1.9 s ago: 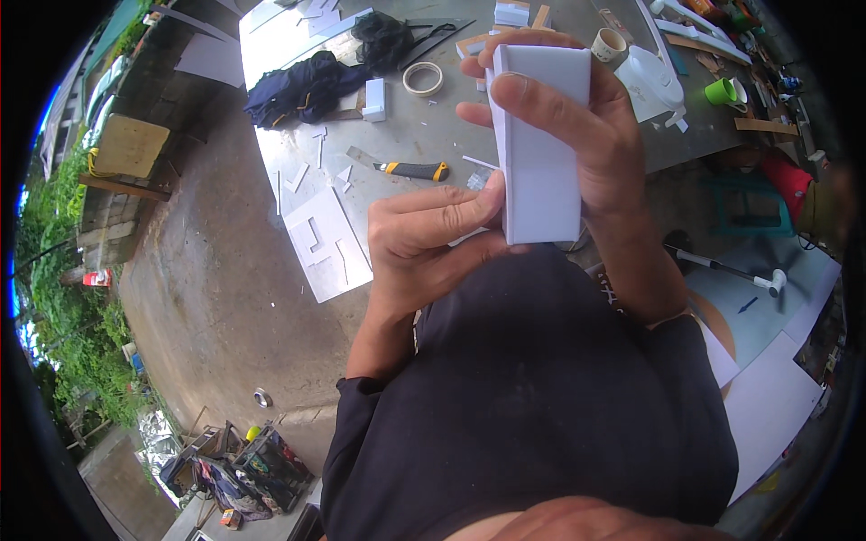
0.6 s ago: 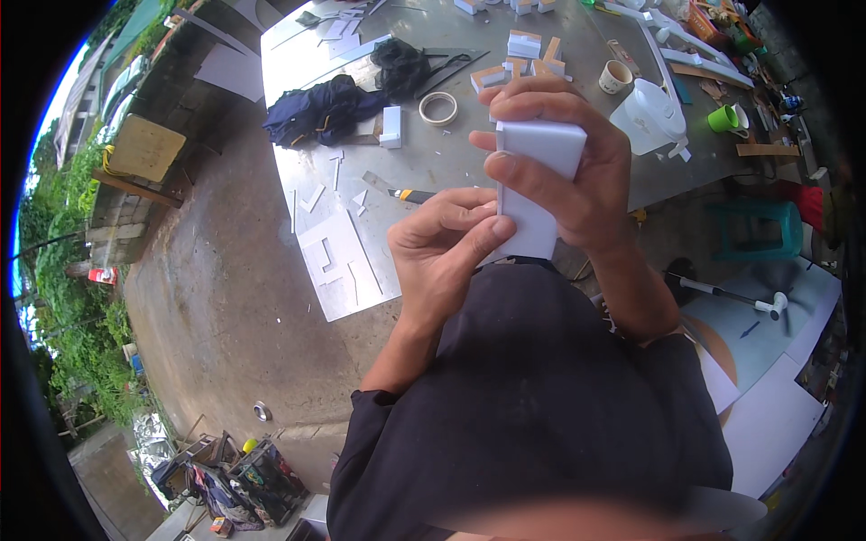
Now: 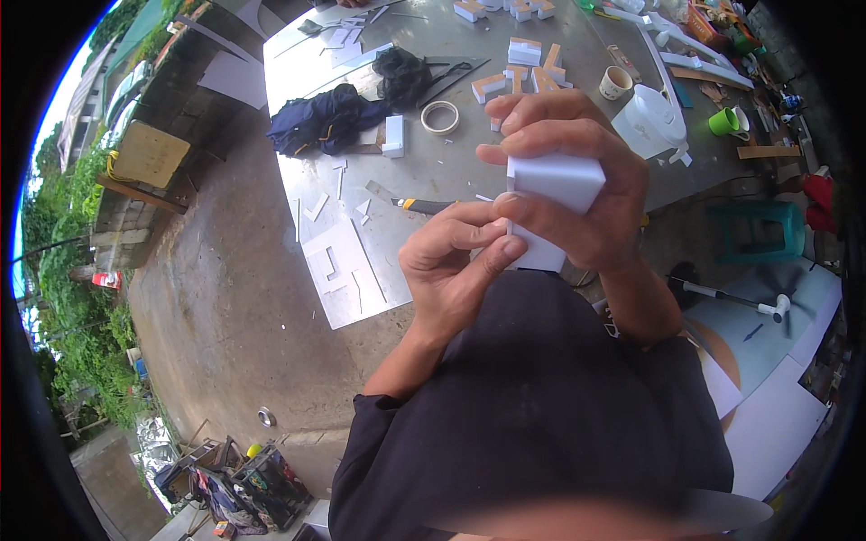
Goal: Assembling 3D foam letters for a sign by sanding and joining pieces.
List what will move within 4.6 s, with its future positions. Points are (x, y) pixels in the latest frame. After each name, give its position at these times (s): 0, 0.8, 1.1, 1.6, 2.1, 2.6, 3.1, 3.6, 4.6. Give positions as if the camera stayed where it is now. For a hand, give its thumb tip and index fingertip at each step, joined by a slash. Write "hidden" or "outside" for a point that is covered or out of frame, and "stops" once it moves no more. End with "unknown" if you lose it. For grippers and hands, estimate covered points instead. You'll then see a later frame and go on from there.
white 3D letter Y: (552, 200) (617, 236) (572, 190) (463, 194) (500, 223) (529, 239) (538, 256) (537, 254) (485, 233)
left hand: (516, 248)/(506, 239) (578, 293)/(557, 263) (543, 236)/(502, 187) (526, 260)/(490, 192) (524, 343)/(502, 219) unknown
right hand: (500, 203)/(512, 142) (613, 328)/(691, 256) (501, 211)/(536, 164) (439, 289)/(477, 155) (516, 338)/(518, 157) (598, 270)/(528, 155) (605, 268)/(541, 189) (603, 207)/(558, 166) (486, 370)/(494, 120)

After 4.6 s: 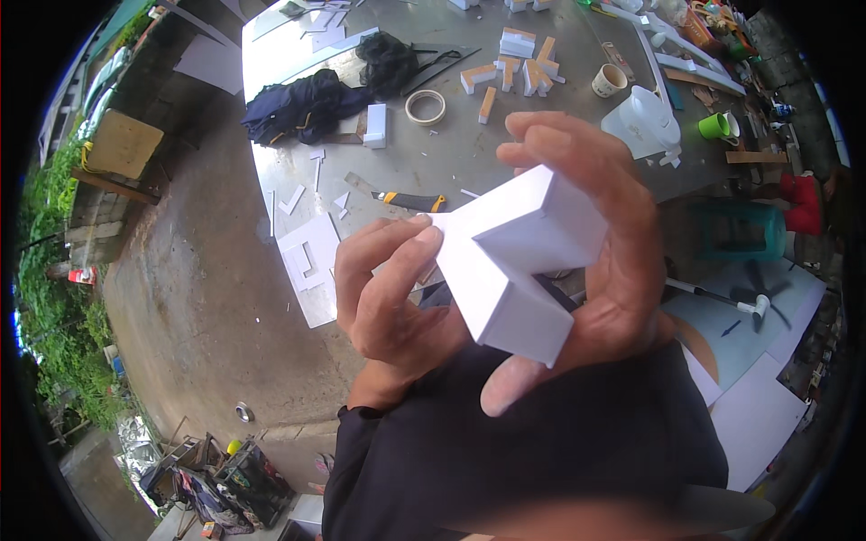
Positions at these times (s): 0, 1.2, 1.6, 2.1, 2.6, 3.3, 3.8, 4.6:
white 3D letter Y: (503, 257) (304, 259) (287, 271) (258, 298) (248, 297) (254, 260) (288, 240) (262, 256)
left hand: (477, 259)/(431, 228) (310, 253)/(279, 252) (326, 314)/(293, 248) (297, 333)/(203, 257) (282, 332)/(216, 254) (263, 318)/(238, 218) (335, 290)/(307, 234) (296, 304)/(286, 251)
right hand: (499, 402)/(542, 137) (341, 289)/(295, 288) (303, 333)/(227, 208) (291, 352)/(238, 236) (271, 345)/(229, 243) (269, 297)/(246, 199) (277, 275)/(259, 183) (262, 324)/(235, 189)

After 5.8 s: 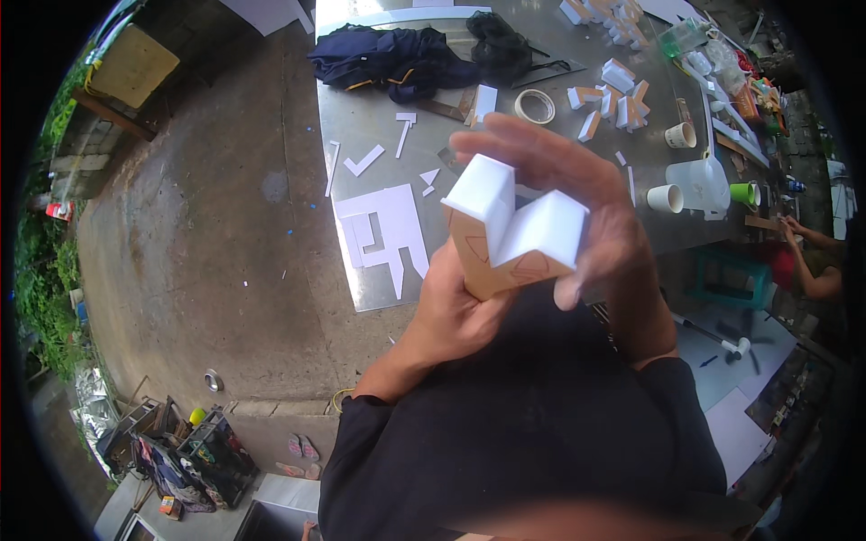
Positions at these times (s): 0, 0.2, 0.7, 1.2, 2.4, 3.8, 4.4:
white 3D letter Y: (509, 230) (500, 201) (507, 227) (508, 258) (487, 245) (480, 239) (512, 219)
left hand: (520, 278)/(515, 233) (502, 241)/(445, 156) (499, 245)/(495, 207) (508, 262)/(502, 238) (485, 253)/(476, 231) (477, 243)/(467, 227) (501, 235)/(484, 217)
right hand: (540, 299)/(487, 143) (495, 262)/(499, 134) (511, 250)/(514, 201) (518, 263)/(515, 235) (478, 277)/(494, 217) (471, 258)/(485, 226) (494, 258)/(523, 189)

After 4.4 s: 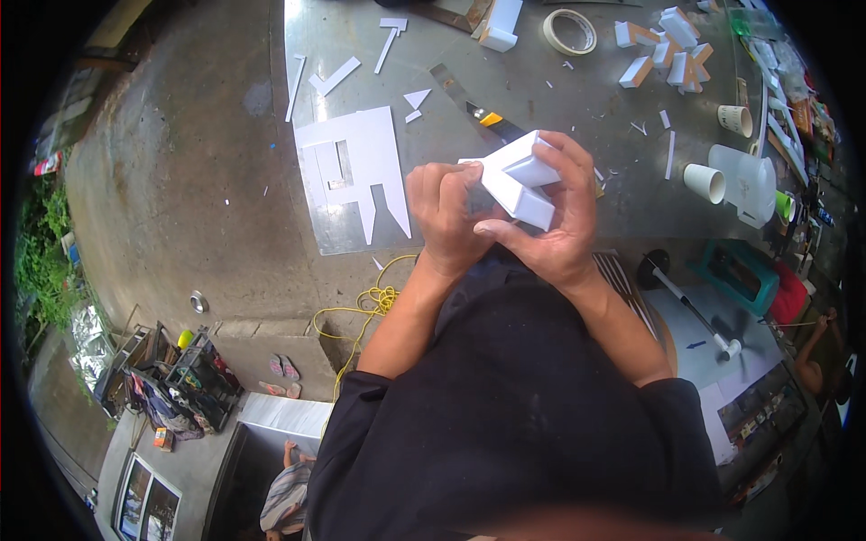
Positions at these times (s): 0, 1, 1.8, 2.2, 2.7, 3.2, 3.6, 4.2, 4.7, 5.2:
white 3D letter Y: (517, 179) (492, 192) (485, 189) (488, 185) (491, 182) (500, 188) (571, 222) (576, 218) (552, 226) (490, 198)
left hand: (498, 192)/(477, 169) (469, 185)/(474, 169) (464, 187)/(471, 170) (468, 183)/(473, 168) (468, 182)/(472, 169) (474, 207)/(479, 189) (509, 253)/(518, 234) (531, 268)/(535, 223) (527, 274)/(499, 235) (490, 214)/(480, 179)
right hand: (482, 230)/(540, 144) (483, 207)/(473, 169) (500, 184)/(497, 166) (502, 180)/(498, 167) (505, 181)/(496, 164) (509, 205)/(506, 185) (535, 252)/(536, 222) (541, 259)/(541, 219) (510, 295)/(521, 247) (496, 221)/(495, 177)

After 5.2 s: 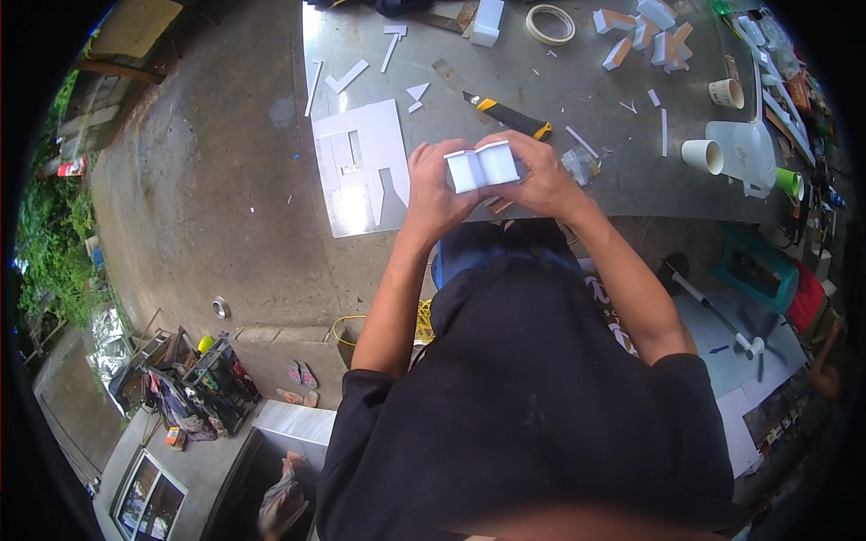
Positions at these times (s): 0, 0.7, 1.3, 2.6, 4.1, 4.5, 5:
white 3D letter Y: (482, 166) (477, 162) (478, 159) (457, 156) stops
left hand: (485, 185)/(471, 149) (470, 173)/(467, 139) (471, 175)/(461, 139) (464, 151)/(451, 146) (457, 148)/(453, 147) (457, 150)/(450, 142) (462, 150)/(455, 148)
right hand: (487, 185)/(483, 145) (474, 172)/(469, 139) (474, 169)/(470, 142) (464, 183)/(459, 135) (455, 168)/(453, 131) stops

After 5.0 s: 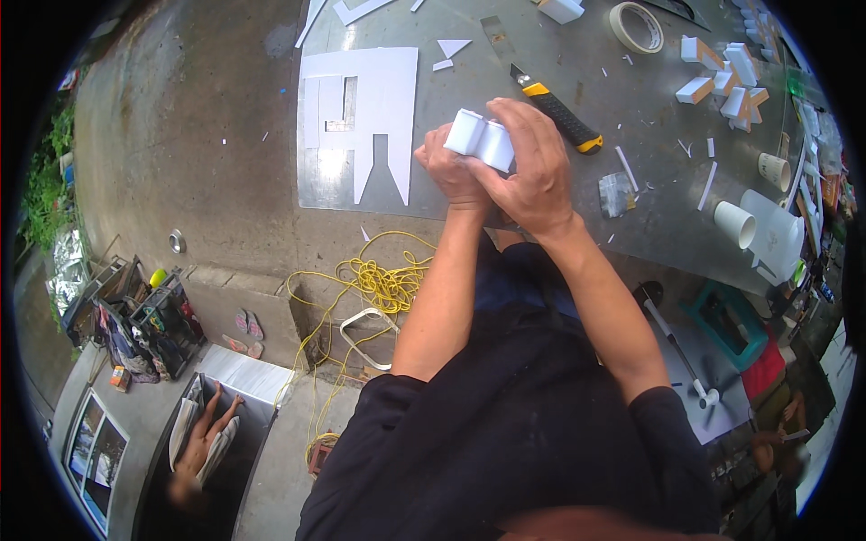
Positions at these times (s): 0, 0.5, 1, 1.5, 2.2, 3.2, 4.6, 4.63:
right hand: (472, 158)/(496, 105) (468, 154)/(478, 110) stops

